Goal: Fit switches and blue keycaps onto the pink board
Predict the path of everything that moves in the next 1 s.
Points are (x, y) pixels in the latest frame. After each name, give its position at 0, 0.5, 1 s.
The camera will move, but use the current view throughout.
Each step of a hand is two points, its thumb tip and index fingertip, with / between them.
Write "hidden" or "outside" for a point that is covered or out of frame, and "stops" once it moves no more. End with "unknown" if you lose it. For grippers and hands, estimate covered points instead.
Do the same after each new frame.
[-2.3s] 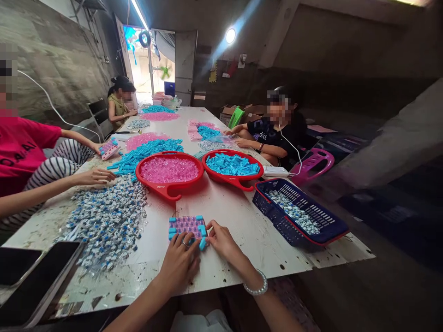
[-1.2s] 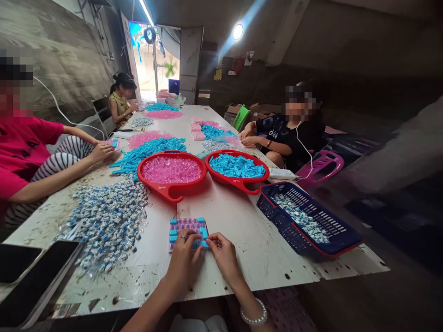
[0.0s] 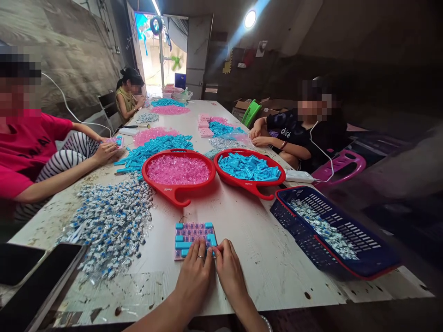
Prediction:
pink mini keyboard with pink and blue keycaps: (195, 241) (193, 239) (208, 223)
blue keycap: (212, 252) (209, 251) (237, 248)
left hand: (205, 262)/(212, 248) (176, 245)/(172, 233) (176, 246)/(167, 222)
right hand: (216, 245)/(216, 253) (212, 250)/(213, 243) (249, 251)/(244, 234)

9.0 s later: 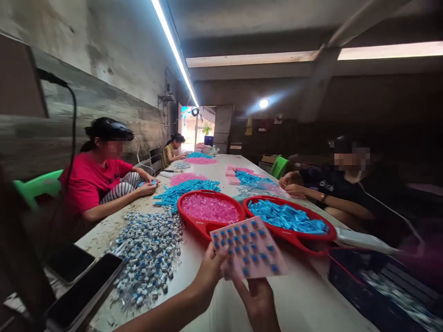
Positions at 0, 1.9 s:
pink board with blue switches: (248, 249) (218, 282)
left hand: (228, 245)/(231, 241) (217, 255)/(206, 264)
right hand: (240, 271)/(240, 255) (220, 257)/(227, 263)

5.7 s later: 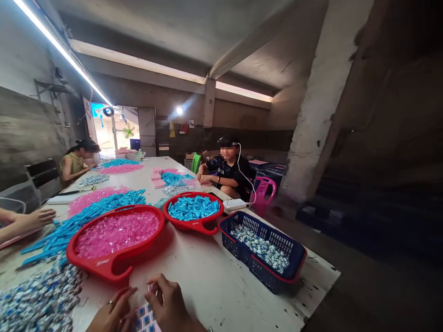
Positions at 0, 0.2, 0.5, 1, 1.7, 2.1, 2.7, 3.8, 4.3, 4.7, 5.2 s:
pink board with blue switches: (145, 318) (148, 331) outside outside outside outside outside outside outside outside outside
right hand: (147, 299)/(146, 290) (147, 298)/(146, 290) (144, 300)/(143, 297) (126, 328)/(121, 325) outside/(123, 328) (125, 330)/outside (131, 327)/outside unknown

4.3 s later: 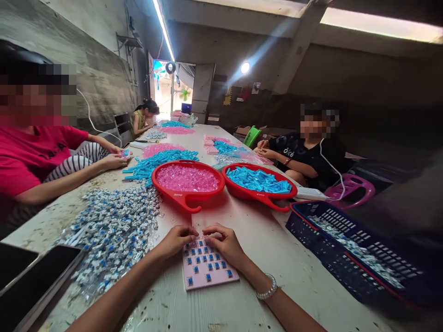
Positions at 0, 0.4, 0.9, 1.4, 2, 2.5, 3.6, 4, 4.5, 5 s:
left hand: (195, 238)/(197, 237) (197, 239)/(198, 239) (199, 237)/(197, 244) (199, 239)/(198, 243) (200, 242)/(198, 244) (200, 240)/(198, 245) (204, 262)/(211, 238) (207, 260)/(212, 238) (206, 261)/(214, 238) (207, 260)/(214, 243)
right hand: (205, 238)/(203, 234) (206, 244)/(200, 239) (202, 242)/(195, 240) (204, 244)/(198, 244) (201, 249)/(203, 241) (206, 215)/(206, 214) (211, 238)/(208, 236) (216, 241)/(213, 241) (214, 245)/(209, 226) (212, 245)/(207, 224)

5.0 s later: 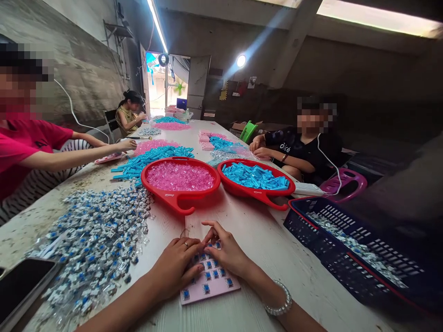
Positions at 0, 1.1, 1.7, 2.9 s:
left hand: (201, 266)/(209, 247) (201, 269)/(210, 249) (208, 283)/(215, 248) (194, 253)/(205, 250)
right hand: (207, 248)/(201, 225) (222, 257)/(208, 256) (194, 183)/(190, 181) (212, 234)/(210, 236)

